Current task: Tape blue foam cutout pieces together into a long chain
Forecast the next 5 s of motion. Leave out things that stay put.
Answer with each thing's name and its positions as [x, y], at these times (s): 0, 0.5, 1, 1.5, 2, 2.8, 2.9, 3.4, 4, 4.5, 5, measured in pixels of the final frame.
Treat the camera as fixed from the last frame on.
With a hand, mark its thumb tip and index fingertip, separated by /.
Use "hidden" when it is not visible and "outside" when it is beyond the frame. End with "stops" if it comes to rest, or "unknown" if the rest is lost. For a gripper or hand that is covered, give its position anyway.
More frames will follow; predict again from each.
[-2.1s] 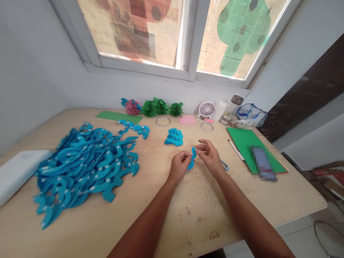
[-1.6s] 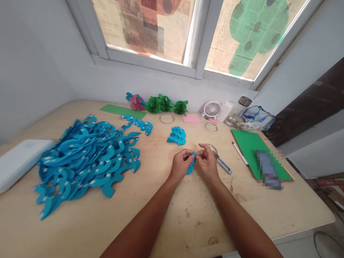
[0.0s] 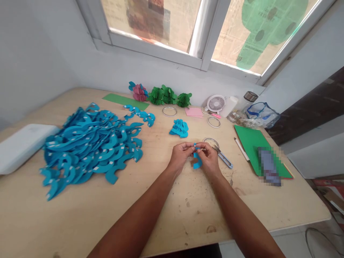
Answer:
blue curved foam cutout: [196, 158] [196, 157] [196, 156] [194, 156] [194, 156] [195, 156] [195, 156] [195, 156] [192, 155] [189, 156] [194, 158]
left hand: [197, 148]/[196, 148] [196, 149]/[196, 147] [195, 147]/[195, 146] [194, 146]/[194, 145] [193, 146]/[193, 144] [194, 146]/[194, 144] [194, 146]/[193, 144] [194, 146]/[193, 144] [191, 146]/[192, 146] [189, 147]/[191, 146] [197, 150]/[198, 150]

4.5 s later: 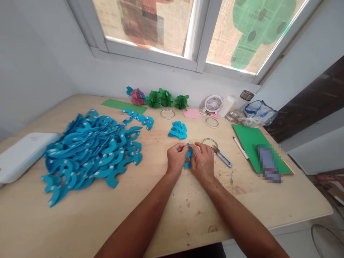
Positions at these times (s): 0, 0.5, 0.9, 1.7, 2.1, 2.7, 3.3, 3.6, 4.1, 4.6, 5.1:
blue curved foam cutout: [188, 156] [193, 159] [194, 159] [194, 158] [194, 158] [193, 159] [193, 154] [194, 155] [193, 157] [193, 156] [195, 158]
left hand: [188, 148]/[189, 146] [195, 151]/[196, 150] [197, 152]/[197, 148] [194, 152]/[196, 151] [194, 152]/[196, 152] [198, 153]/[196, 154] [196, 151]/[195, 154] [196, 151]/[195, 155] [197, 152]/[196, 155] stops
right hand: [195, 156]/[190, 146] [199, 149]/[196, 150] [199, 148]/[198, 152] [198, 148]/[197, 153] [198, 148]/[197, 153] [198, 148]/[197, 153] [197, 148]/[197, 153] [198, 148]/[197, 153] [198, 148]/[198, 152] [197, 150]/[197, 150] [201, 148]/[200, 150]

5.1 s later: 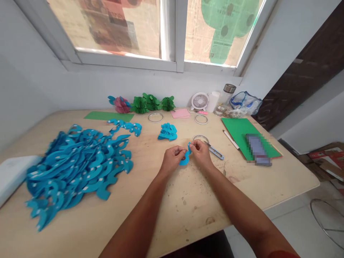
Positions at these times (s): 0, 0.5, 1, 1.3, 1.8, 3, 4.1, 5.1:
blue curved foam cutout: [187, 156] [179, 149] [180, 151] [177, 158] stops
small thread snips: [215, 151] [212, 149] [210, 147] [217, 141] [221, 143] [213, 144] stops
left hand: [187, 151]/[187, 153] [177, 145]/[177, 143] [181, 151]/[181, 147] [200, 154]/[202, 150] [202, 153]/[204, 153] [201, 146]/[200, 139] [202, 146]/[202, 137] [202, 147]/[202, 137]
right hand: [190, 146]/[190, 148] [203, 140]/[202, 139] [211, 151]/[212, 149] [213, 144]/[215, 143] [218, 140]/[216, 138] [211, 146]/[209, 146] stops

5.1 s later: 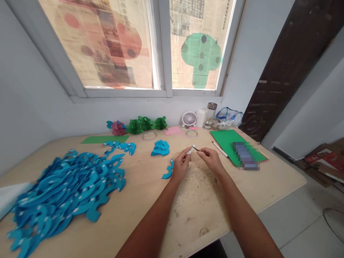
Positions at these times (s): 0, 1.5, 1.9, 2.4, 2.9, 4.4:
left hand: [191, 156]/[191, 147] [192, 155]/[192, 148] [191, 155]/[191, 148] [193, 155]/[193, 150] [193, 156]/[193, 151] [194, 156]/[195, 153]

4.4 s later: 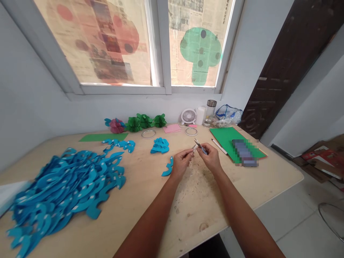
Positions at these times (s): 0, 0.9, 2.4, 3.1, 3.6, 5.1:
left hand: [194, 153]/[195, 150] [188, 150]/[190, 149] [192, 152]/[193, 152] [191, 151]/[191, 152] [191, 152]/[192, 152] [187, 150]/[188, 149]

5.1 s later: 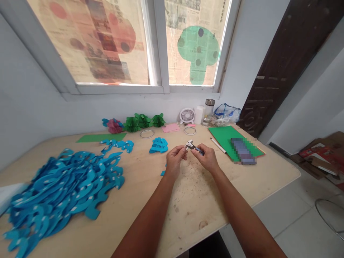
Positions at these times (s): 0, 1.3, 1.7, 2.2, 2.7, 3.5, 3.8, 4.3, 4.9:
small thread snips: [196, 148] [195, 149] [201, 145] [202, 144] [203, 144] [200, 146] [189, 153] [182, 163] [181, 165]
thin white tape roll: [187, 150] [186, 149] [185, 146] [190, 150] [190, 150] [193, 154] [191, 152] stops
left hand: [186, 149]/[187, 148] [186, 149]/[187, 147] [185, 149]/[186, 145] [193, 153]/[193, 147] [195, 155]/[185, 141] [192, 158]/[194, 150] [178, 152]/[176, 148] [176, 162]/[175, 160] [174, 163]/[174, 163]
right hand: [192, 151]/[196, 154] [192, 151]/[195, 153] [198, 146]/[201, 150] [199, 145]/[203, 149] [201, 144]/[204, 148] [198, 146]/[202, 150] [188, 155]/[192, 155] [181, 167]/[185, 164] [179, 169]/[183, 167]

